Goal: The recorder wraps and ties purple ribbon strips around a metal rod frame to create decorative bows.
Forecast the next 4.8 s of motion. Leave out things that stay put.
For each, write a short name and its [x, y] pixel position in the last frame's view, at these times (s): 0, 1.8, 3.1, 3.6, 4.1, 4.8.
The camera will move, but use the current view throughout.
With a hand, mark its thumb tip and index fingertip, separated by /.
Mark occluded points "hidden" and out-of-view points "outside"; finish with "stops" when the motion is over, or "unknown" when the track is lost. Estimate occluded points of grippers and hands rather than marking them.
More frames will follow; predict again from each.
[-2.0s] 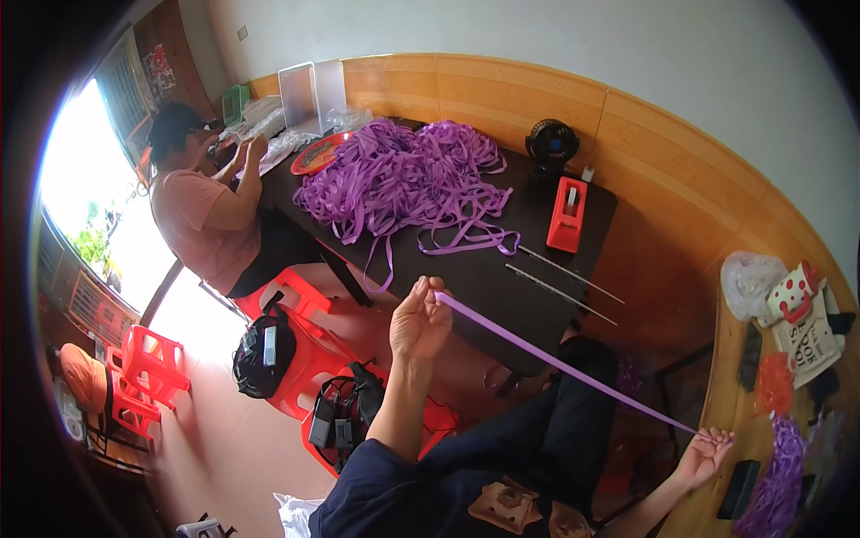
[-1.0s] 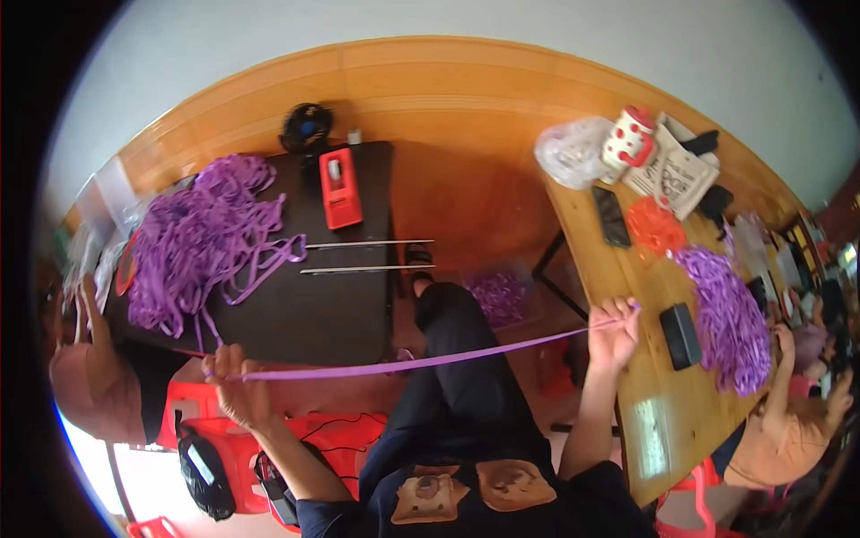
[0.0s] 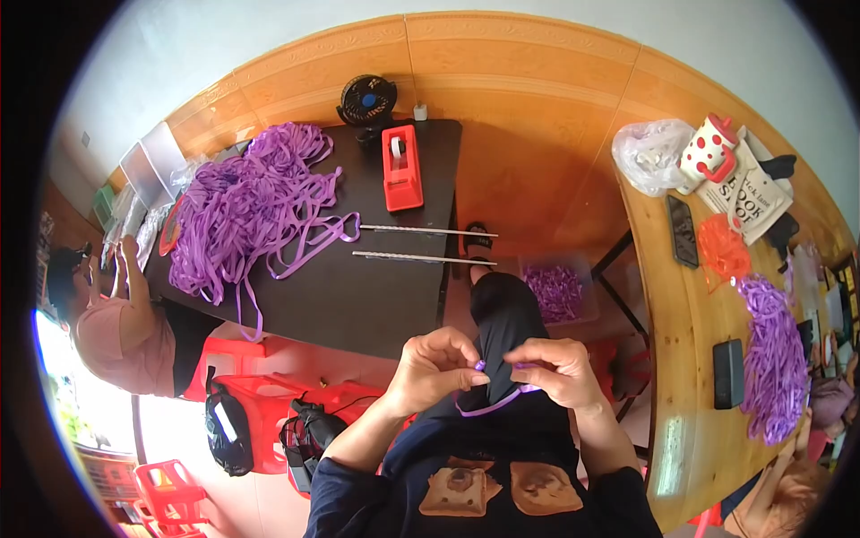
purple ribbon strip: [494, 405] [491, 402] [493, 392] [514, 307] [489, 253] [476, 293]
left hand: [483, 377]/[474, 364] [491, 380]/[485, 376] [479, 376]/[484, 372] [512, 331]/[518, 327] [486, 287]/[491, 278] [475, 341]/[485, 338]
right hand: [518, 373]/[513, 358] [505, 376]/[499, 365] [515, 369]/[510, 360] [534, 277]/[529, 274] [490, 222]/[492, 209] [455, 306]/[455, 308]

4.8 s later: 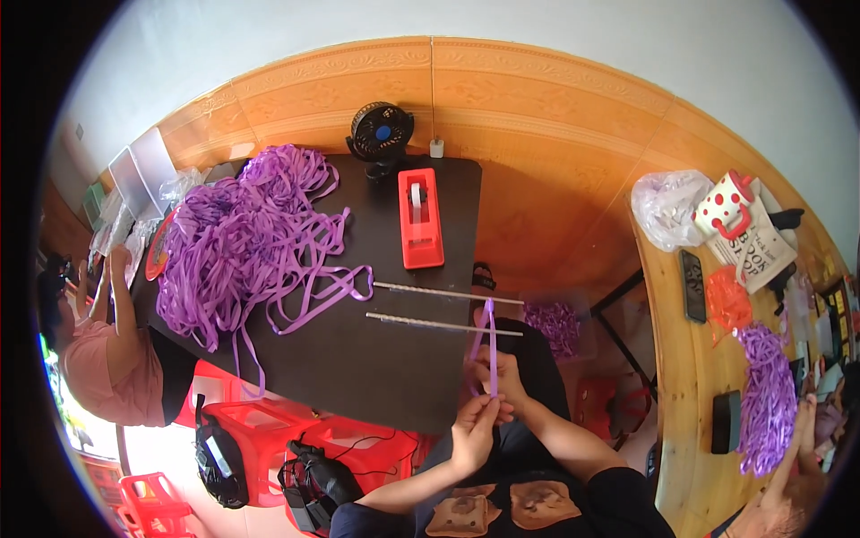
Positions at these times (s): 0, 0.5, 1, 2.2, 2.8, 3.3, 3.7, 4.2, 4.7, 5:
purple ribbon strip: [492, 352] [482, 377] [478, 384] [490, 364] [492, 275] [489, 309] [485, 322] [485, 340] stops
left hand: [492, 402]/[501, 398] [476, 429]/[487, 428] [477, 415]/[475, 403] [486, 439]/[488, 431] [501, 390]/[510, 387] [490, 321]/[480, 298] [485, 340]/[493, 335] [479, 387]/[488, 384] [481, 402]/[483, 403] [481, 405]/[481, 408]
right hand: [469, 364]/[468, 365] [473, 457]/[467, 457] [468, 462]/[463, 464] [488, 394]/[487, 389] [499, 255]/[494, 264] [488, 296]/[482, 302] [486, 349]/[476, 346] [508, 411]/[504, 412] [481, 385]/[479, 389] [503, 381]/[501, 372]

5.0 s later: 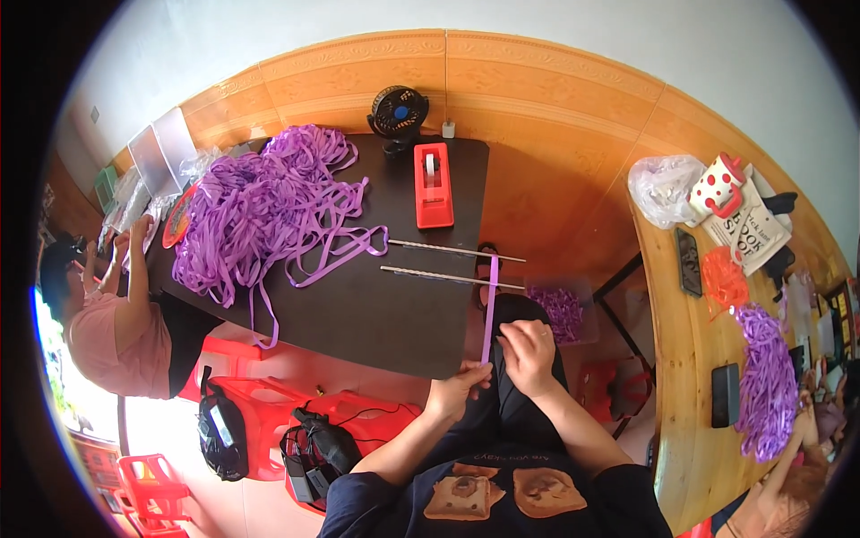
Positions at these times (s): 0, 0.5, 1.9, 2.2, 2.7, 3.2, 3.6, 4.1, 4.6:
purple ribbon strip: [490, 309] [494, 302] [492, 283] [490, 279] [489, 274] stops
left hand: [485, 366]/[485, 369] [484, 376]/[489, 380] [493, 283]/[498, 279] [492, 284]/[498, 281] [487, 288]/[494, 279] [486, 290]/[497, 285] [492, 292]/[504, 290] [469, 283]/[490, 294] [464, 278]/[500, 286]
right hand: [507, 340]/[505, 329] [494, 362]/[492, 354] [502, 287]/[495, 288] [505, 292]/[499, 282] [497, 298]/[491, 293] [498, 301]/[493, 293] [493, 302]/[487, 303] [491, 297]/[485, 301] [500, 295]/[497, 298]

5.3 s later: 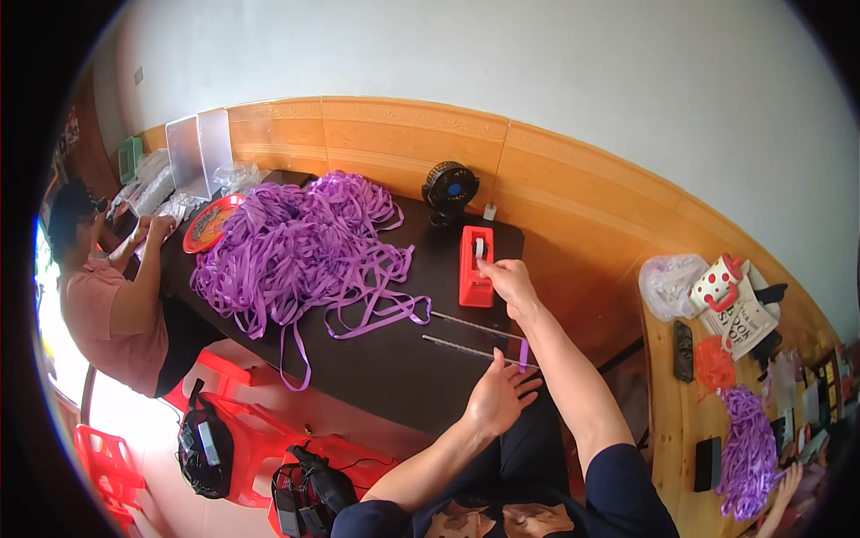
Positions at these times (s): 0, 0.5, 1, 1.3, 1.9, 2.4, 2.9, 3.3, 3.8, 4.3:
right hand: [479, 267]/[482, 279] [482, 281]/[480, 289] [480, 293]/[483, 301] [505, 312]/[507, 317] [524, 355]/[526, 357] [524, 357]/[528, 356] [522, 359]/[534, 359] [520, 356]/[529, 356] [535, 363]/[532, 362] [519, 365]/[511, 363]

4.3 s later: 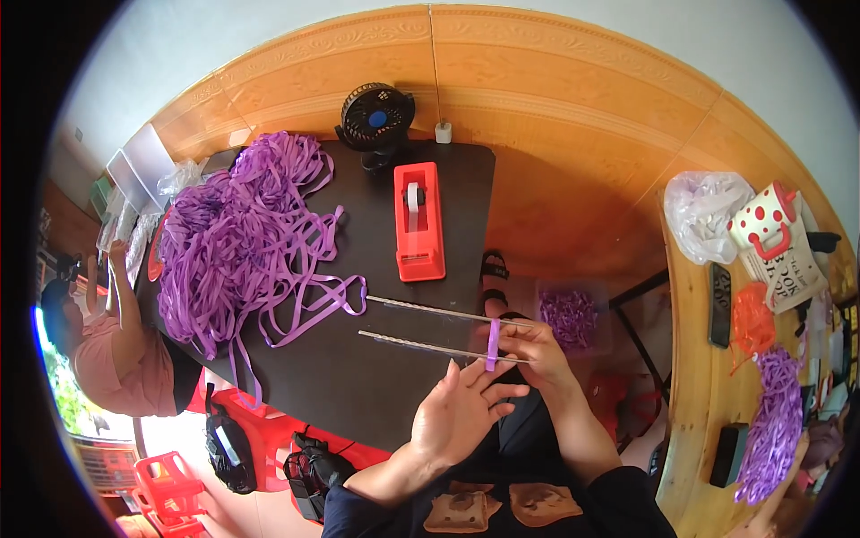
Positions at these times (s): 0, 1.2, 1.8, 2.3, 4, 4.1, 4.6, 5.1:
purple ribbon strip: [333, 300] [333, 300] [333, 300] [333, 300] [302, 271] [253, 297] [325, 514] [493, 490]
left hand: [449, 361]/[505, 357] [454, 360]/[506, 355] [450, 359]/[506, 355] [448, 358]/[505, 355] [301, 257]/[304, 244] [234, 219]/[246, 199] [375, 464]/[393, 427] [493, 494]/[511, 472]
right hand: [502, 342]/[492, 338] [501, 335]/[511, 293] [515, 319]/[489, 293] [500, 332]/[496, 292] [565, 372]/[565, 361] [546, 381]/[544, 371] [458, 443]/[471, 399] [560, 456]/[561, 466]

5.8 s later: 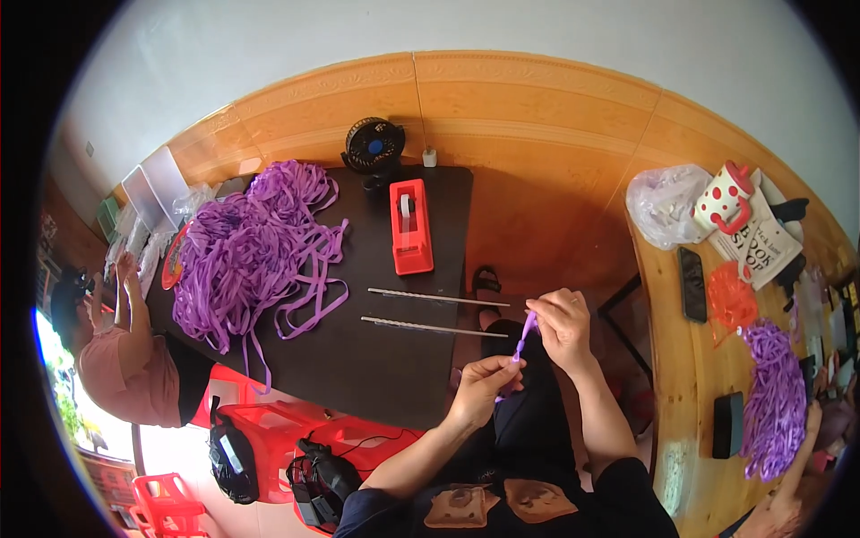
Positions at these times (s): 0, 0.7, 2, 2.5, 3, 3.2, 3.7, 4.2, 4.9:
purple ribbon strip: [520, 347] [538, 353] [508, 426] [513, 411] [516, 320] [496, 305] [487, 325] [475, 369] [471, 375]
left hand: [514, 367]/[523, 368] [535, 375]/[537, 344] [511, 429]/[509, 425] [506, 420]/[512, 421] [509, 350]/[516, 345] [493, 340]/[498, 333] [490, 348]/[496, 342] [468, 435]/[481, 436] [452, 440]/[461, 435]
right hand: [539, 314]/[534, 305] [560, 346]/[554, 337] [521, 433]/[519, 420] [538, 394]/[532, 384] [535, 294]/[523, 282] [510, 281]/[499, 269] [476, 327]/[475, 317] [474, 428]/[467, 435] [474, 431]/[474, 433]

